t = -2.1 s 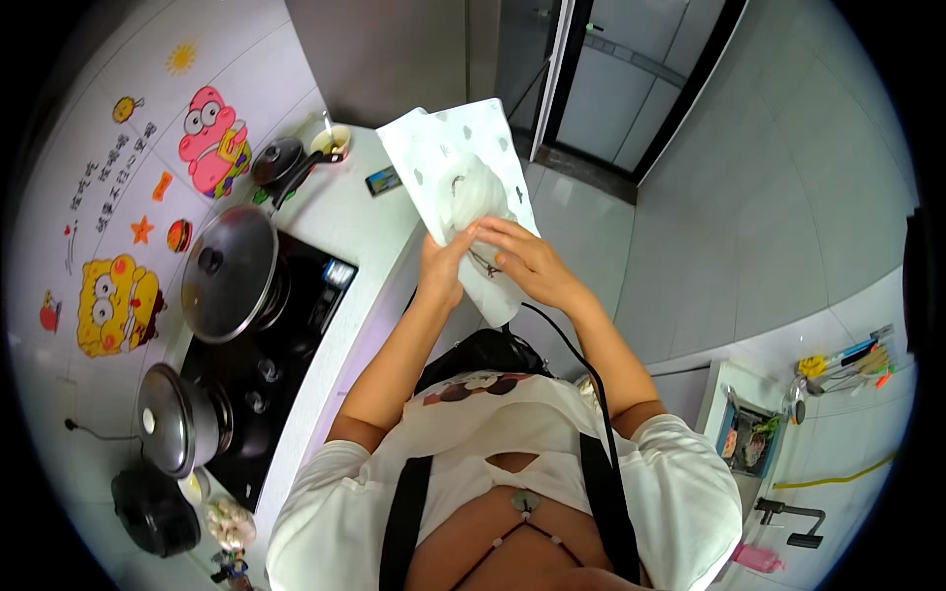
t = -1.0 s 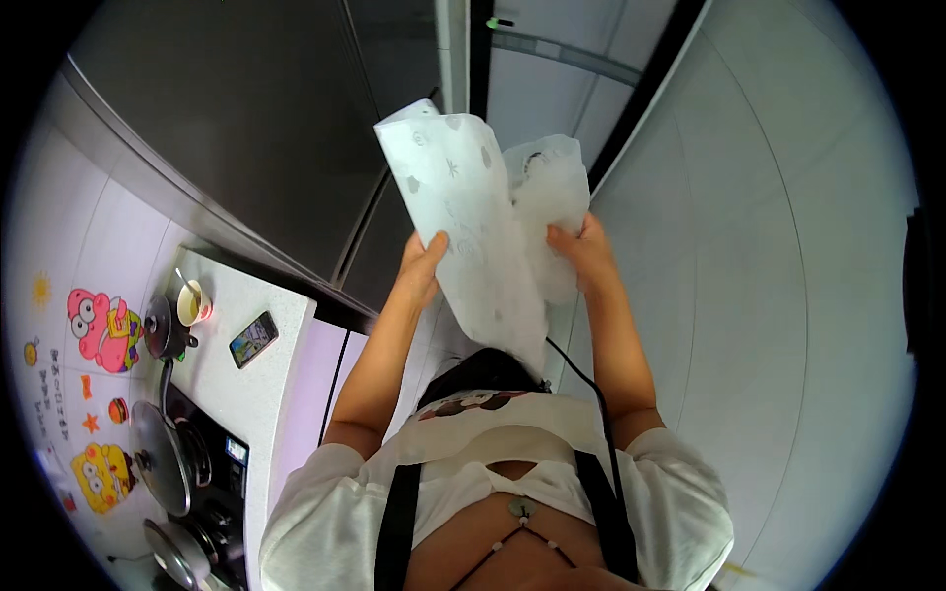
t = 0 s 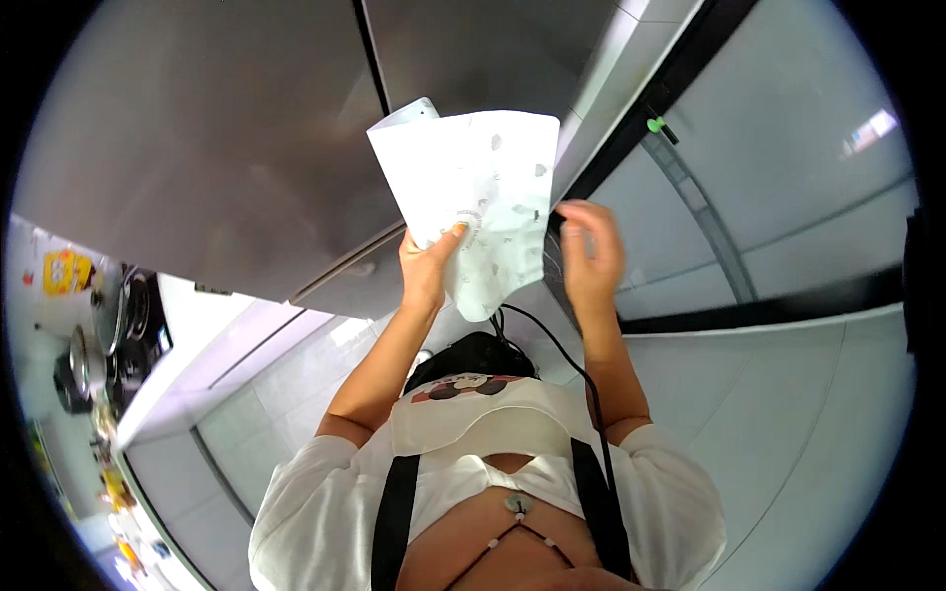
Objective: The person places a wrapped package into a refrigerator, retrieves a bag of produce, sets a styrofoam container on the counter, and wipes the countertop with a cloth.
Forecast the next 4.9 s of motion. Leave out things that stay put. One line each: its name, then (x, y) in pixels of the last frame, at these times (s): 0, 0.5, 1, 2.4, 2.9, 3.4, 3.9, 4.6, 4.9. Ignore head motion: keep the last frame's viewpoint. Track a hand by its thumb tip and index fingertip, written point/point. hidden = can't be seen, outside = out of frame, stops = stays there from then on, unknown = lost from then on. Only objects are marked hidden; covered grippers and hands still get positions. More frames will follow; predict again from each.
white patterned paper wrap: (476, 204) (454, 257) (366, 293) (298, 346) (322, 333) (337, 306) (331, 319) (349, 339) (374, 332)
right refrigerator door: (480, 56) (480, 56) (480, 56) (516, 26) (498, 65) (683, 77) (658, 47) stops
left refrigerator door: (200, 140) (200, 140) (200, 140) (200, 140) (200, 140) (200, 140) (200, 140) (252, 180) (248, 179)
left hand: (463, 228)/(450, 213) (453, 271)/(444, 257) (351, 316)/(365, 287) (320, 353)/(310, 340) (347, 343)/(335, 335) (370, 336)/(346, 325) (360, 347)/(337, 337) (375, 380)/(342, 373) (390, 381)/(360, 371)
right hand: (569, 225)/(566, 206) (483, 231)/(464, 197) (430, 274)/(414, 244) (428, 199)/(422, 198) (460, 228)/(461, 227) (582, 239)/(571, 233) (464, 246)/(457, 247) (398, 192)/(381, 206) (400, 196)/(384, 211)

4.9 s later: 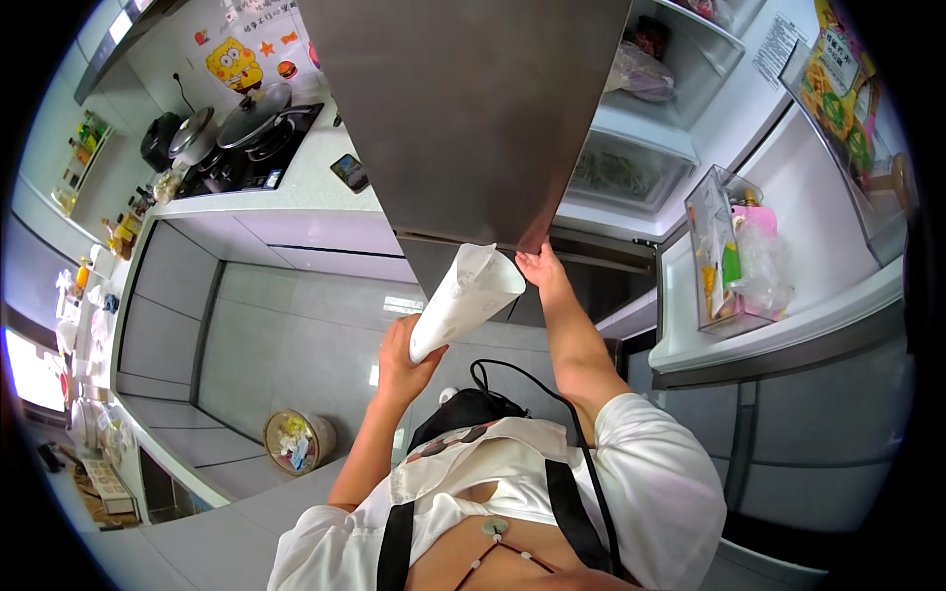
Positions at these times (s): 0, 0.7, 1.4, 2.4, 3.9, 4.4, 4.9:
white patterned paper wrap: (463, 300) (547, 342) (520, 272) (475, 198) (469, 199) (555, 194) (594, 204)
left refrigerator door: (466, 115) (475, 156) (254, 180) (304, 95) stops
clear crisper drawer: (618, 173) (618, 173) (618, 173) (618, 173) (555, 208) (551, 215) (551, 215)
left hand: (441, 347)/(426, 318) (508, 380)/(504, 344) (504, 319)/(486, 286) (470, 241)/(450, 219) (461, 242)/(457, 222) (506, 171)/(531, 169) (562, 165)/(575, 179)
right hand: (549, 232)/(528, 234) (522, 307)/(510, 302) (589, 289)/(578, 284) (583, 165)/(582, 164) (589, 236)/(579, 238) (633, 230)/(599, 224) (620, 206)/(614, 168)

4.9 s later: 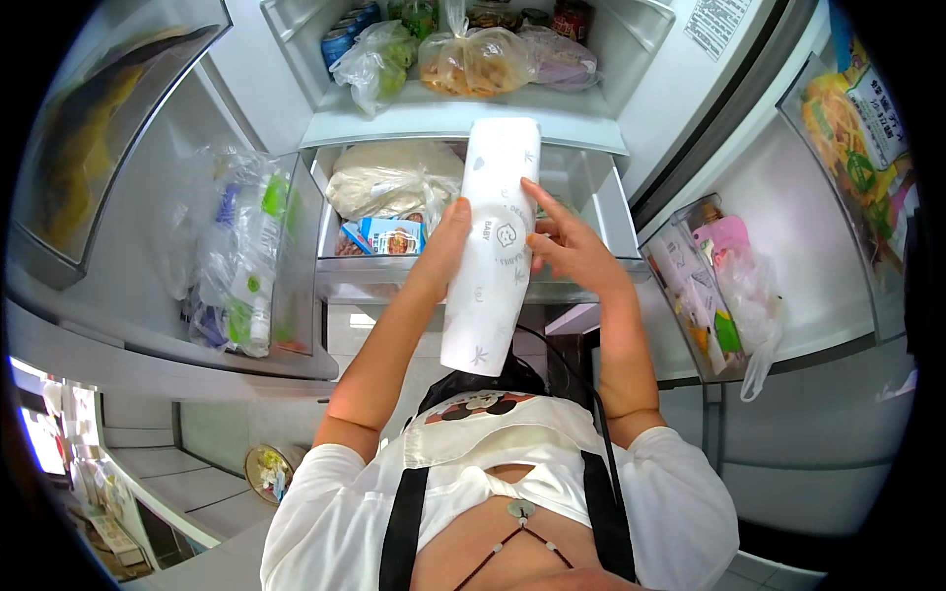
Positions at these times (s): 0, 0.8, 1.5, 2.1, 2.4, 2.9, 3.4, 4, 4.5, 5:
white patterned paper wrap: (494, 244) (455, 256) (487, 167) (480, 162) (475, 163) (482, 161) (482, 161) hidden hidden hidden
clear crisper drawer: (476, 236) (476, 236) (476, 236) (476, 236) (476, 236) (476, 236) (474, 243) (470, 196) (471, 178) (471, 178)
left hand: (459, 198)/(483, 206) (445, 184)/(485, 213) (410, 185)/(418, 177) (416, 193)/(425, 189) (438, 207)/(428, 185) (440, 215)/(434, 198) (428, 275)/(415, 246) (434, 204)/(417, 180) (427, 238)/(418, 219) (399, 319)/(401, 307)
right hand: (529, 240)/(523, 192) (519, 224)/(493, 209) (537, 172)/(534, 167) (535, 140)/(536, 126) (524, 189)/(523, 164) (509, 199)/(515, 197) (519, 276)/(521, 252) (519, 207)/(519, 186) (521, 227)/(519, 206) (572, 283)/(568, 267)

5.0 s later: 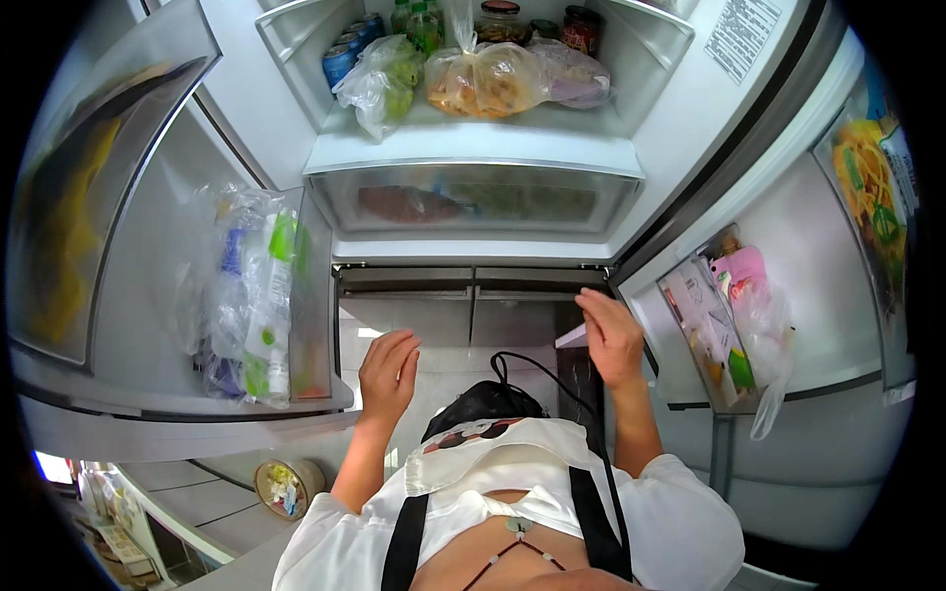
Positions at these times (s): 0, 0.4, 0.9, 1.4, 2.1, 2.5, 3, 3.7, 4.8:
right refrigerator door: (798, 251) (798, 251) (838, 261) (858, 314) hidden (869, 355) (756, 210) (709, 136) (628, 187)
left refrigerator door: (148, 259) (148, 259) (124, 271) (103, 231) (226, 159) (286, 127) (338, 118) (396, 108) (496, 92)
left hand: (415, 353)/(416, 342) (369, 432)/(371, 417) (336, 374)/(319, 357) (367, 372)/(349, 354) (472, 399)/(459, 390) (453, 365)/(425, 317) (443, 314)/(447, 291) (448, 278)/(464, 251) (348, 300)/(342, 279)
right hand: (588, 314)/(585, 298) (704, 336)/(717, 312) (708, 352)/(723, 334) (655, 375)/(682, 350) (688, 526)/(747, 548) (697, 509)/(802, 437) (538, 333)/(550, 285) (489, 260)/(502, 201) (507, 199)/(545, 155)

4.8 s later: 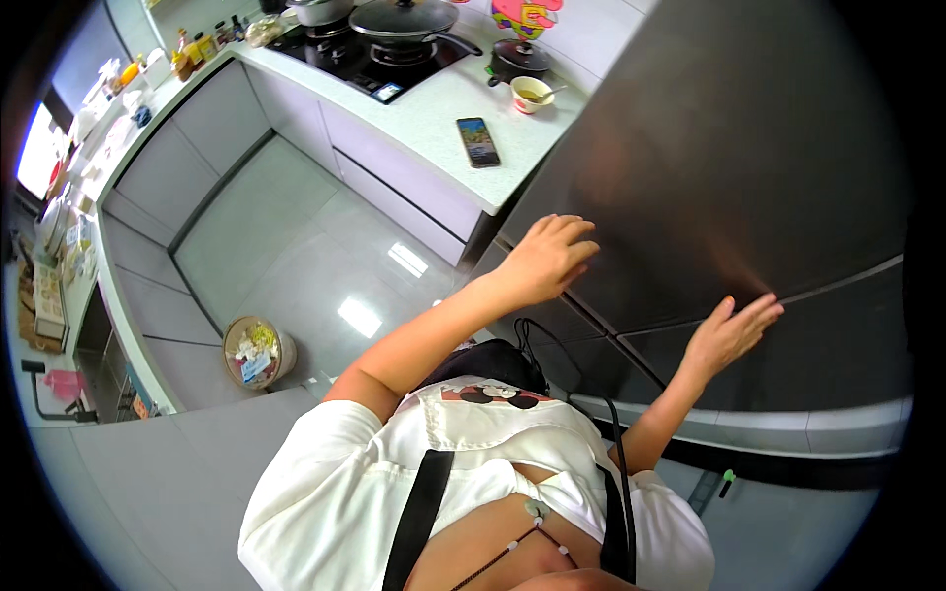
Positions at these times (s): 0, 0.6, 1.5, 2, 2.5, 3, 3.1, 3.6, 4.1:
clear plastic bag with red print: hidden hidden (118, 138) (118, 138) (118, 138) (118, 138) (118, 136) (121, 149) (108, 163)
left hand: (583, 267)/(596, 248) (383, 148)/(388, 134) (194, 103)/(193, 101) (166, 109)/(165, 109) (136, 134)/(134, 135) (119, 150)/(111, 145) (120, 149)/(108, 146) (118, 161)/(114, 164) (107, 174)/(103, 177)
right hand: (736, 297)/(774, 295) (436, 127)/(430, 110) (250, 54)/(244, 50) (199, 64)/(194, 62) (155, 96)/(151, 97) (135, 123)/(130, 116) (132, 130)/(125, 122) (134, 130)/(127, 125) (145, 122)/(142, 116)

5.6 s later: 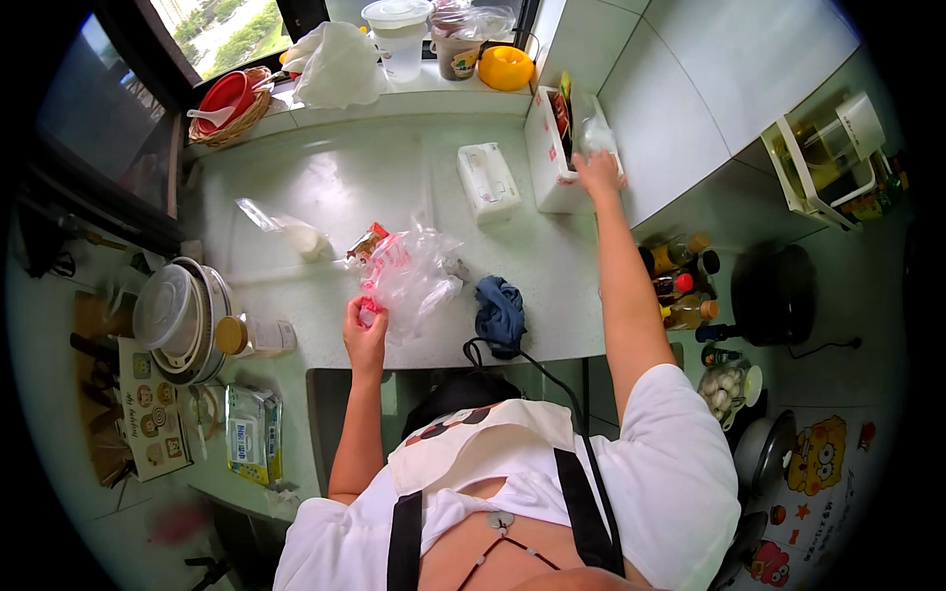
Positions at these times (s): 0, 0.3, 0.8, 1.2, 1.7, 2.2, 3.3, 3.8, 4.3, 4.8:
clear plastic bag with red print: (406, 275) (411, 268) (415, 319) (410, 473) (388, 542) (380, 562) (360, 423) (373, 422) (365, 422) (370, 429)
crumpled clear plastic bag: (596, 137) (591, 159) (434, 339) hidden hidden hidden hidden hidden hidden hidden
grey cabinet door: (342, 430) (342, 430) (342, 430) (342, 430) (342, 430) (347, 449) (377, 408) stops
left hand: (381, 310)/(373, 301) (390, 298)/(380, 288) (417, 339)/(401, 320) (417, 477)/(392, 471) (401, 553)/(379, 553) (394, 572)/(375, 571) (360, 442)/(355, 436) (385, 427)/(386, 420) stops
right hand: (575, 156)/(588, 156) (604, 176)/(605, 171) (439, 337)/(435, 311) (418, 463)/(402, 446) (351, 472)/(348, 475) (338, 444)/(331, 460) (417, 461)/(422, 458) (417, 463)/(420, 462) stops

